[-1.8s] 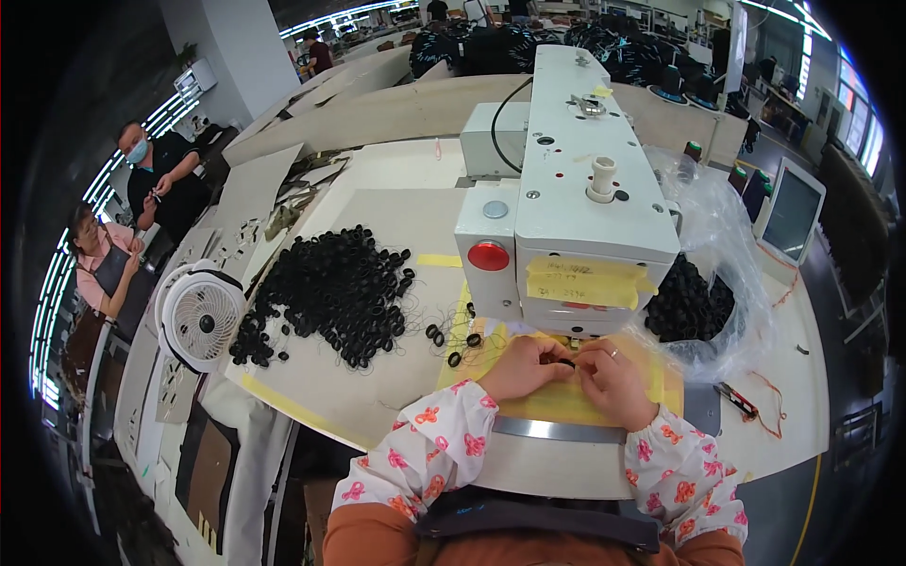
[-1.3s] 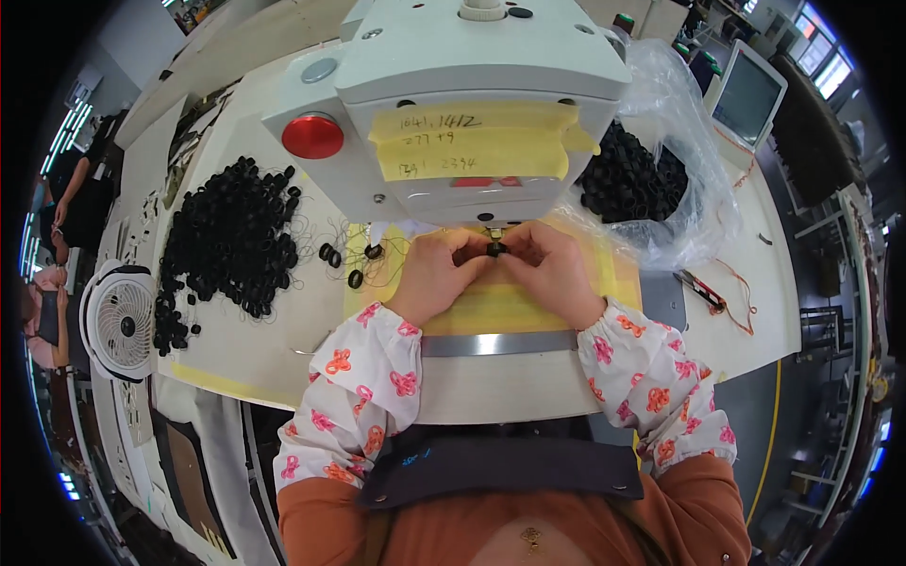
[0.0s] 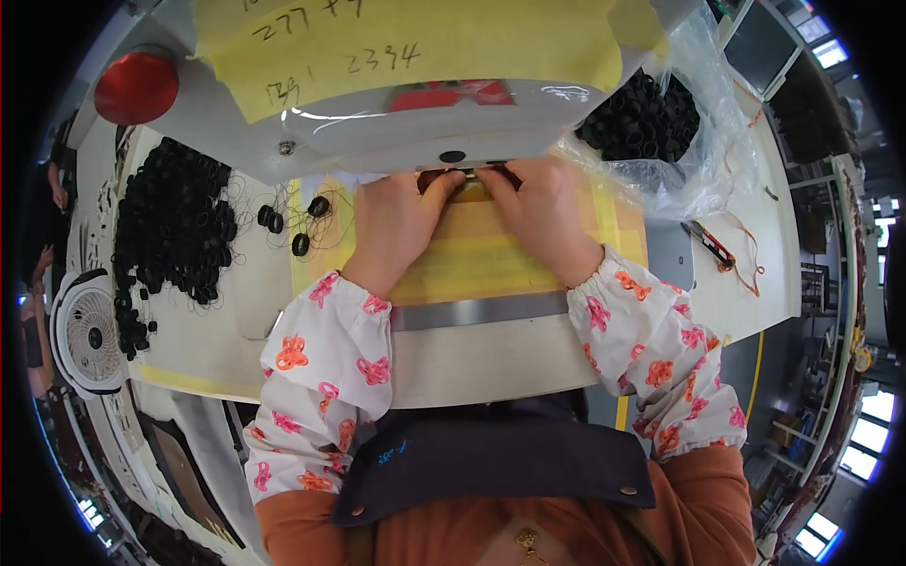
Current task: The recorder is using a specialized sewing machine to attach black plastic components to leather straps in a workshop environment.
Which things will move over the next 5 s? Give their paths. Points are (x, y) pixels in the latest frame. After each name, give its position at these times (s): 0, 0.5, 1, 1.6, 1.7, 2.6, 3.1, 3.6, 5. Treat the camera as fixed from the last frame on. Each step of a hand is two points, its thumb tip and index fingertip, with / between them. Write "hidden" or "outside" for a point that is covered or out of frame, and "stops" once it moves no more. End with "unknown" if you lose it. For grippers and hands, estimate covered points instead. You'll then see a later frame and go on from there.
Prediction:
small black loop: (469, 174) (467, 174) (461, 181) (449, 164) (466, 166) hidden hidden hidden hidden
left hand: (454, 179)/(442, 169) (452, 174)/(440, 169) (447, 180)/(438, 180) (442, 166)/(434, 164) (450, 173)/(439, 165) (487, 193)/(482, 189) (487, 199)/(485, 183) (458, 186)/(443, 184) (442, 187)/(440, 176)
right hand: (487, 171)/(490, 165) (486, 171)/(500, 169) (480, 171)/(494, 167) (475, 156)/(491, 155) (485, 166)/(498, 162) (501, 252)/(493, 243) (504, 188)/(509, 178) (486, 176)/(491, 167) (492, 174)/(500, 171)

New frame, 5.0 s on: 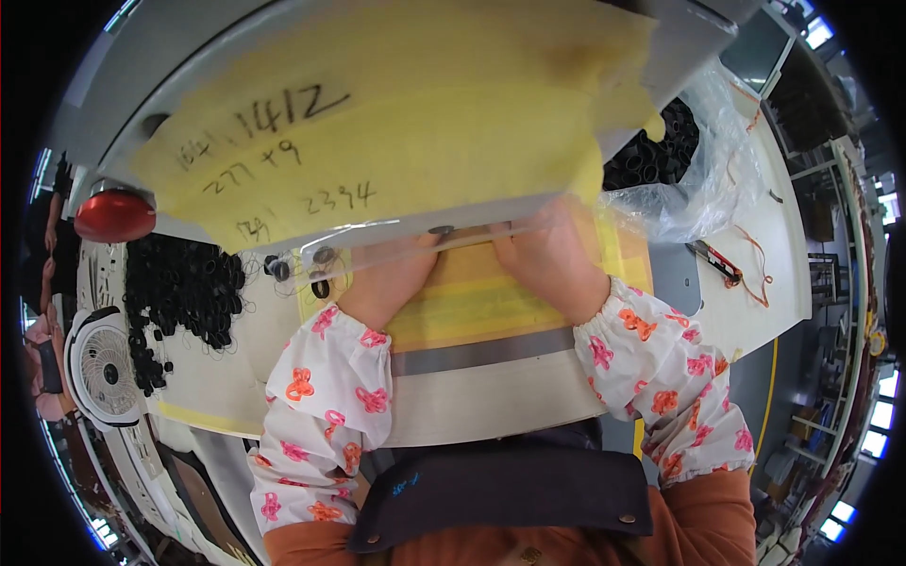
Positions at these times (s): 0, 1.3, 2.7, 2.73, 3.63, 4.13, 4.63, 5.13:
small black loop: hidden (450, 228) (353, 252) stops
small black loop: hidden hidden (484, 226) (484, 226) hidden hidden hidden (467, 217)
left hand: (442, 226)/(440, 215) (427, 236)/(409, 243) (446, 225)/(436, 221) (446, 225)/(436, 223) (485, 233)/(479, 228) (487, 233)/(483, 227) (478, 237)/(472, 218) (458, 227)/(450, 211)
right hand: (490, 212)/(497, 209) (503, 189)/(514, 183) (489, 236)/(490, 212) (489, 237)/(491, 211) (495, 249)/(494, 242) (498, 235)/(494, 228) (489, 237)/(497, 223) (489, 223)/(492, 214)

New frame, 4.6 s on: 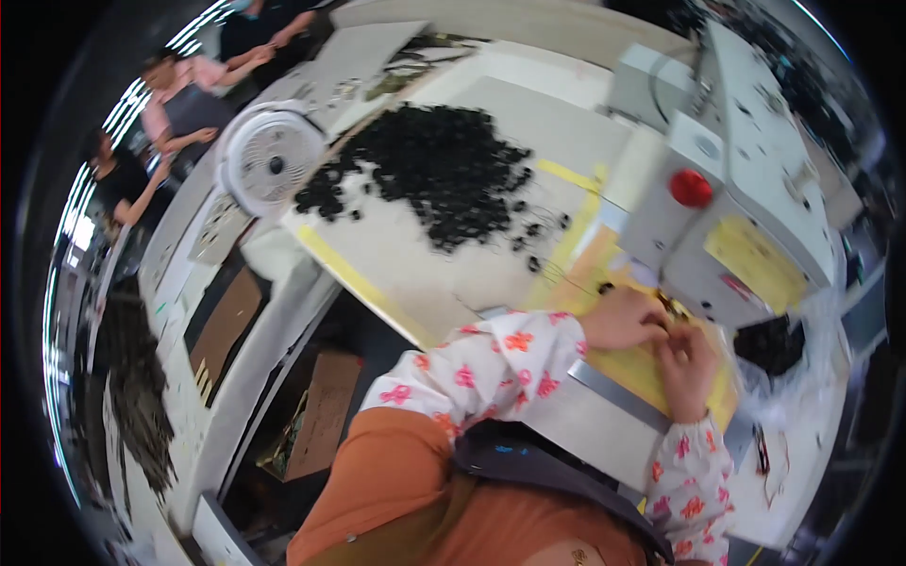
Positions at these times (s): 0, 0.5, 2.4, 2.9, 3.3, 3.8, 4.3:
left hand: (659, 336)/(660, 323) (648, 322)/(647, 310) (655, 313)/(646, 307) (661, 311)/(656, 302) (657, 343)/(656, 341) (668, 339)/(658, 339) (664, 339)/(666, 331)
right hand: (661, 341)/(671, 337) (667, 334)/(673, 329) (677, 327)/(681, 329) (685, 326)/(690, 329) (678, 327)/(682, 331) (657, 376)/(662, 366) (674, 346)/(683, 336)

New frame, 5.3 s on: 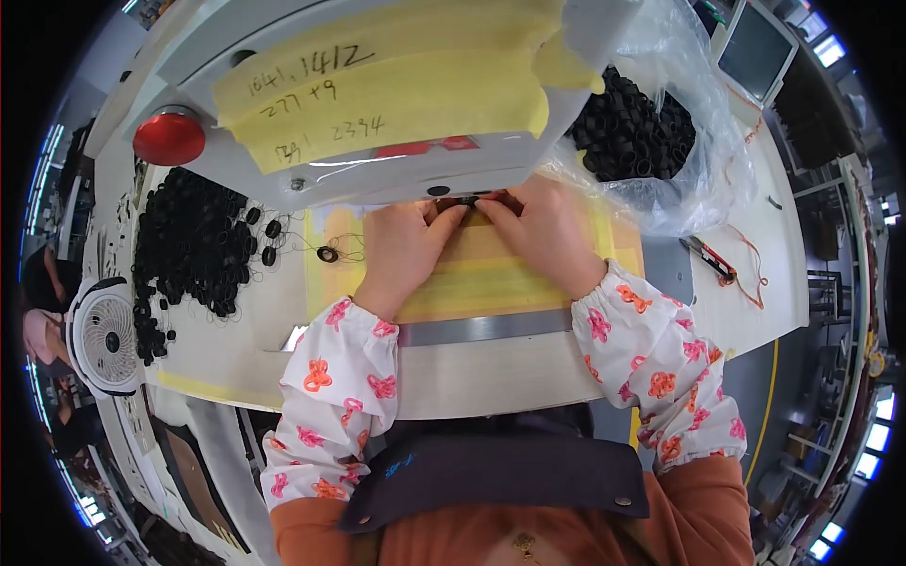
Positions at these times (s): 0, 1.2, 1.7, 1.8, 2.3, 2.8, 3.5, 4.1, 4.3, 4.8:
small black loop: (470, 202) (474, 193) (466, 190) (472, 187) (458, 193) (429, 195) (388, 200) stops
small black loop: hidden hidden hidden hidden hidden hidden hidden (480, 195) (492, 206) (475, 227)
left hand: (457, 213)/(447, 213) (458, 192)/(442, 194) (451, 194)/(442, 197) (456, 193)/(446, 196) (445, 205)/(425, 213) (407, 210)/(399, 203) (470, 193)/(457, 187) (436, 198)/(437, 194) (451, 215)/(458, 208) (482, 244)/(480, 218)
right hand: (487, 204)/(494, 199) (497, 189)/(502, 186) (486, 189)/(494, 189) (493, 188)/(501, 187) (486, 187)/(499, 187) (561, 117)/(558, 100) (537, 180)/(529, 170) (481, 204)/(482, 183) (493, 214)/(495, 192) (483, 226)/(480, 206)

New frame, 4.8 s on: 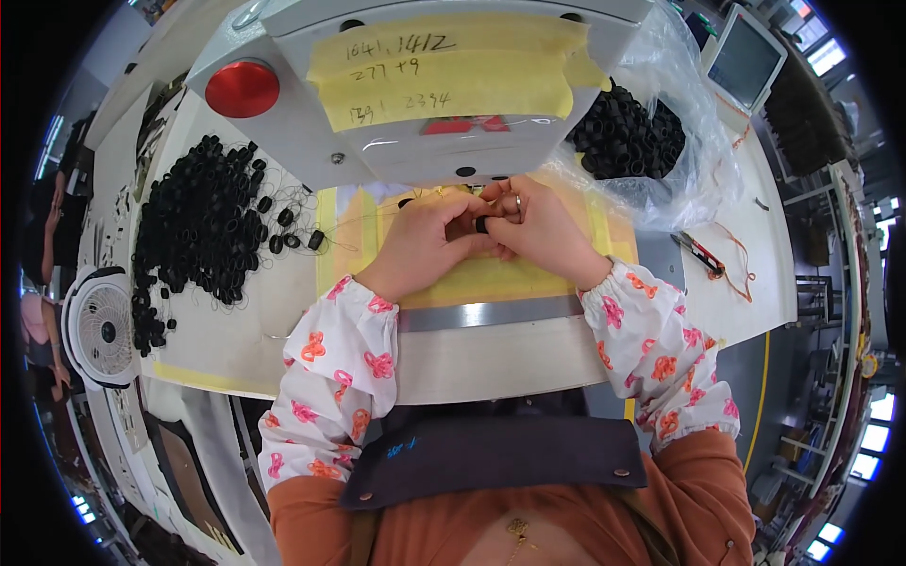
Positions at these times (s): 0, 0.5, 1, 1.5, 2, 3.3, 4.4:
small black loop: (483, 225) (480, 212) (477, 200) (476, 193) (477, 194) (463, 184) hidden
left hand: (490, 241)/(488, 217) (476, 212)/(471, 212) (468, 211)/(461, 200) (470, 199)/(459, 195) (464, 196)/(453, 189) (452, 188)/(447, 185) (494, 209)/(482, 211)
right hand: (490, 224)/(487, 206) (486, 223)/(489, 211) (490, 207)/(497, 197) (497, 194)/(501, 191) (494, 192)/(503, 189) (483, 185)/(499, 183) (512, 241)/(507, 235)

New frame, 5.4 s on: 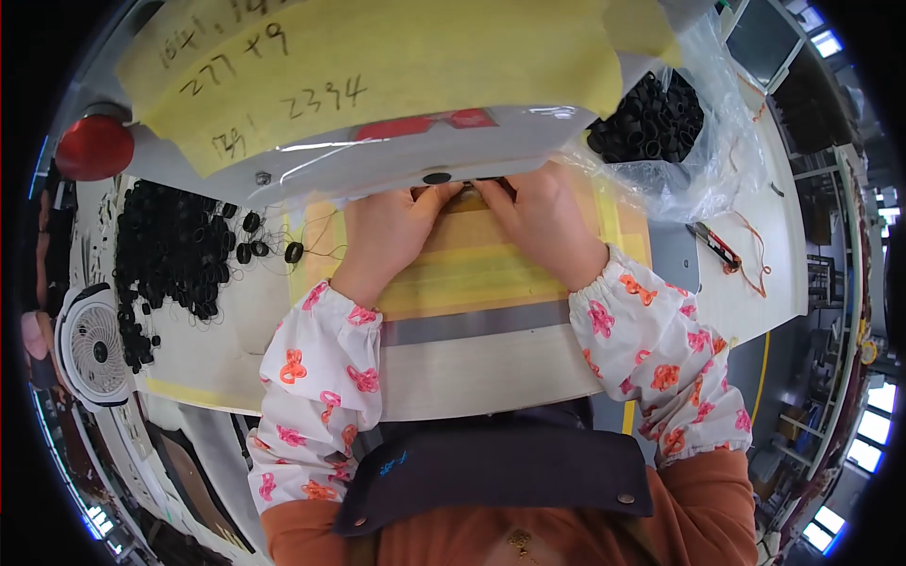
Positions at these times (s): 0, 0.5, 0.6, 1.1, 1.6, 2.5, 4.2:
small black loop: (469, 184) (471, 187) (468, 185) (470, 184) (464, 178) hidden (345, 213)
left hand: (454, 181)/(437, 178) (451, 186)/(448, 173) (449, 184)/(444, 170) (451, 182)/(445, 179) (453, 165)/(433, 170) (394, 205)/(387, 187) (434, 186)/(427, 180)
right hand: (485, 181)/(492, 175) (490, 178)/(497, 172) (488, 176)/(495, 169) (486, 176)/(498, 169) (487, 172)/(498, 166) (558, 115)/(563, 98) (489, 198)/(492, 182)

